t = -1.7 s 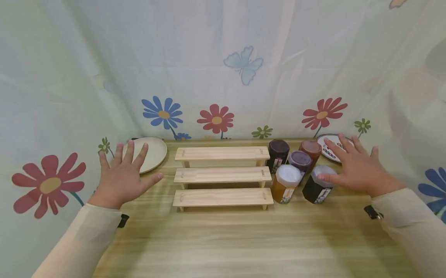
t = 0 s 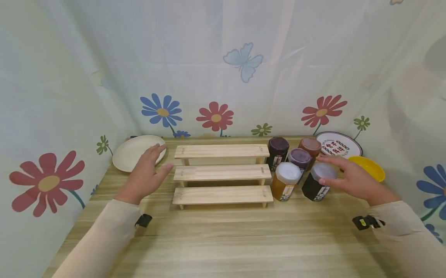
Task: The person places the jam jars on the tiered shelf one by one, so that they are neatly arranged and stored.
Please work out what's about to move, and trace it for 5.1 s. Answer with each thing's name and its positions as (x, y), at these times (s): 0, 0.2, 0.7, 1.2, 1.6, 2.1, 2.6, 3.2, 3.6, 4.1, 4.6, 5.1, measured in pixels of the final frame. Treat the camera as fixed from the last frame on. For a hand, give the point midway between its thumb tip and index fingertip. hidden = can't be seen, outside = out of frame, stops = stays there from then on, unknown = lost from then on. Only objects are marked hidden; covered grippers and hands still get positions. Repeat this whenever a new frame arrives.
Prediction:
left hand: (167, 154) (171, 152) (175, 147) (180, 142) (183, 145) (182, 146) (182, 147) stops

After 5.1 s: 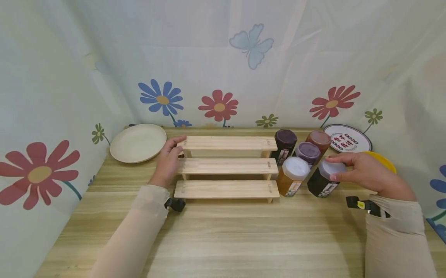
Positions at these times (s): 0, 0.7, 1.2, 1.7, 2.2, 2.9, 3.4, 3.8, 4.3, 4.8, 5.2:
dark jam jar with white lid: (325, 178) (325, 178) (325, 178) (325, 178) (325, 178) (325, 179) (326, 180) (330, 178) (334, 178) (323, 157) (318, 151)
right hand: (320, 168) (320, 168) (321, 168) (321, 168) (322, 170) (321, 171) (318, 170) (322, 168) (329, 164) (324, 146) (317, 141)

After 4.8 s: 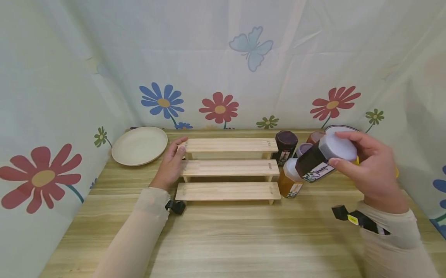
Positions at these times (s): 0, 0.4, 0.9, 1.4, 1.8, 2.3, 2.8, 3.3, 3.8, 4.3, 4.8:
dark jam jar with white lid: (324, 158) (319, 152) (315, 156) (309, 155) (308, 155) (304, 153) (299, 151) (296, 138) (285, 134) (279, 137) (276, 133)
right hand: (324, 147) (317, 142) (311, 141) (307, 141) (304, 141) (299, 138) (294, 133) (292, 121) (279, 120) (275, 122) (270, 119)

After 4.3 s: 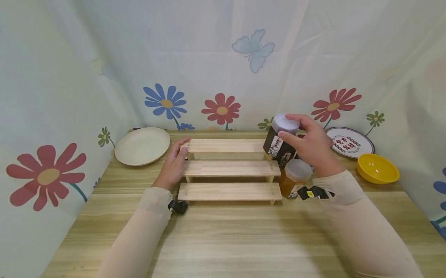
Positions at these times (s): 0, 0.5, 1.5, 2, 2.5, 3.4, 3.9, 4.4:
dark jam jar with white lid: (281, 137) (278, 134) (274, 132) (270, 131) (267, 131) stops
right hand: (277, 123) (272, 120) (270, 116) (266, 116) (263, 116) stops

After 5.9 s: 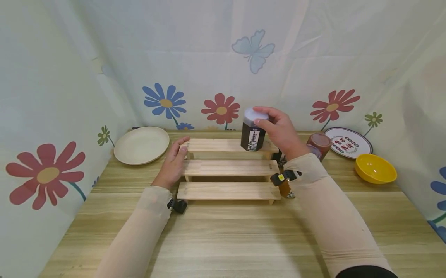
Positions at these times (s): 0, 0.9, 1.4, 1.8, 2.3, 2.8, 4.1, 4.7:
dark jam jar with white lid: (254, 130) (250, 130) (248, 130) (248, 130) (248, 129) (248, 130) (246, 130) (243, 130)
right hand: (249, 115) (244, 115) (243, 115) (243, 115) (243, 115) (243, 115) (242, 116) (238, 116)

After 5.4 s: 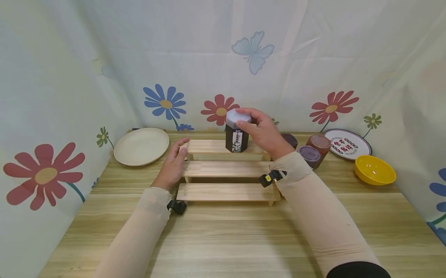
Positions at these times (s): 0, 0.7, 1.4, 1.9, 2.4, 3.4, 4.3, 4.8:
dark jam jar with white lid: (238, 131) (234, 131) (230, 130) stops
right hand: (232, 117) (228, 117) (225, 117) (223, 117) stops

